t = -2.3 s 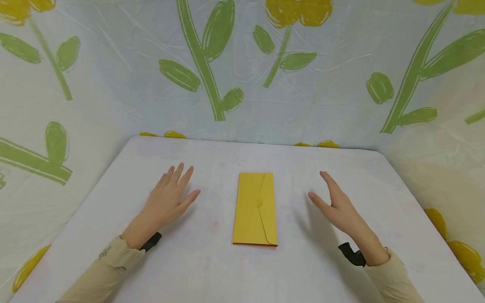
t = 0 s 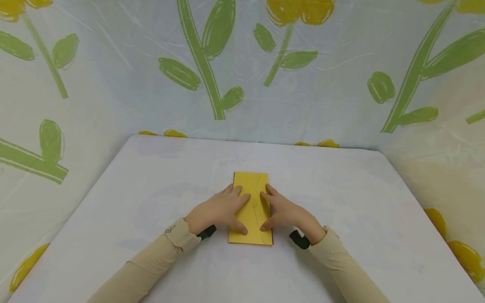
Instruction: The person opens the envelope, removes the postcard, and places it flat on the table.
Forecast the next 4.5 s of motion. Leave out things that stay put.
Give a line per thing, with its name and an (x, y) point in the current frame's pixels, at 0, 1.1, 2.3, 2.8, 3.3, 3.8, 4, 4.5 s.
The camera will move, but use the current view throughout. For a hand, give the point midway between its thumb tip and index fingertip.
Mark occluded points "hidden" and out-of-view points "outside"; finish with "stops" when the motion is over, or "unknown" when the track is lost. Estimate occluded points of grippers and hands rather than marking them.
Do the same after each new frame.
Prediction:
right hand: (261, 210) (259, 205) (276, 209) (271, 207) (271, 204) stops

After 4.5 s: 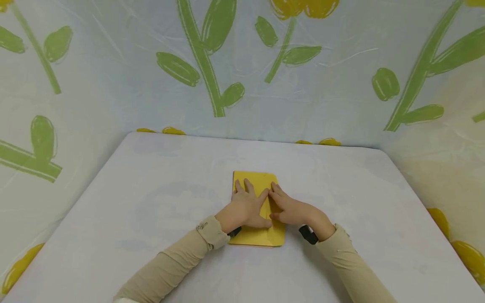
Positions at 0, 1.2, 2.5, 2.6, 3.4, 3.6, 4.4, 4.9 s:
right hand: (270, 202) (270, 201) (273, 199) (272, 199) (266, 208) (267, 209) (269, 210) (278, 210)

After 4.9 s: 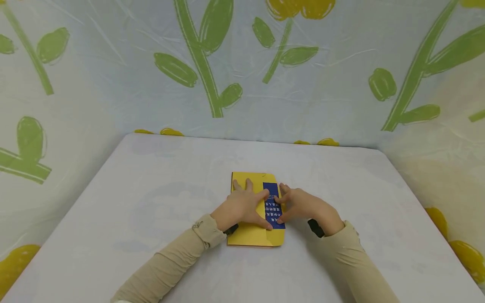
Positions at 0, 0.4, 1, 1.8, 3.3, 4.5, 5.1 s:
blue postcard with white text: (272, 205) (272, 206) (275, 206) (277, 207) (287, 207) hidden (308, 208)

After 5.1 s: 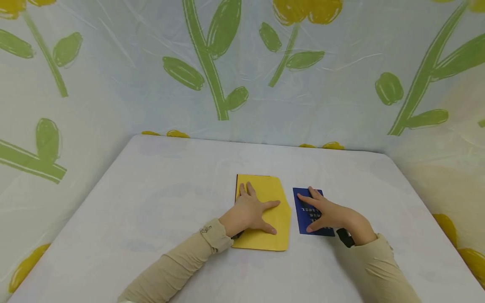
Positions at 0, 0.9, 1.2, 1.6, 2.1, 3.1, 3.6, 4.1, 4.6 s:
yellow envelope: (258, 211) (258, 211) (263, 214) (272, 216) (285, 218) (298, 219) (305, 213) (309, 208) (312, 207)
blue postcard with white text: (313, 211) (313, 211) (320, 213) (327, 215) (335, 216) (351, 217) (364, 214) (366, 208) (368, 205)
left hand: (279, 216) (271, 230) (277, 234) (286, 239) (298, 241) (302, 250) (310, 243) (313, 237) (312, 249)
right hand: (302, 214) (300, 228) unknown

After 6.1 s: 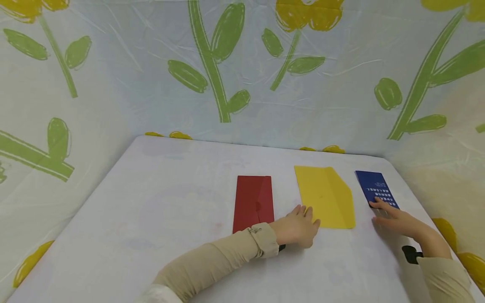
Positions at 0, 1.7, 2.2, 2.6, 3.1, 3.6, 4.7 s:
yellow envelope: (321, 196) (339, 182) stops
blue postcard with white text: (377, 190) (382, 181) stops
left hand: (320, 232) (339, 212) (341, 210) (342, 210) (340, 210) (328, 186) (256, 183)
right hand: (374, 211) (377, 195) (379, 194) unknown

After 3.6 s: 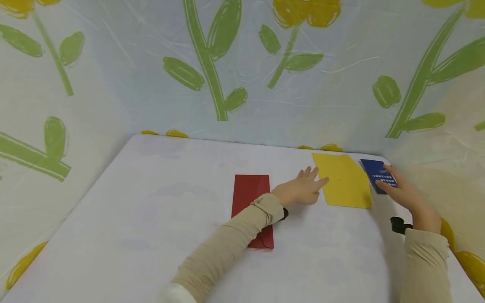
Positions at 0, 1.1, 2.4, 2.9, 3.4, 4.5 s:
left hand: (326, 186) (254, 182) (251, 224) (251, 224) unknown
right hand: (384, 172) (289, 174) (259, 216) (259, 217) (260, 217) (276, 212)

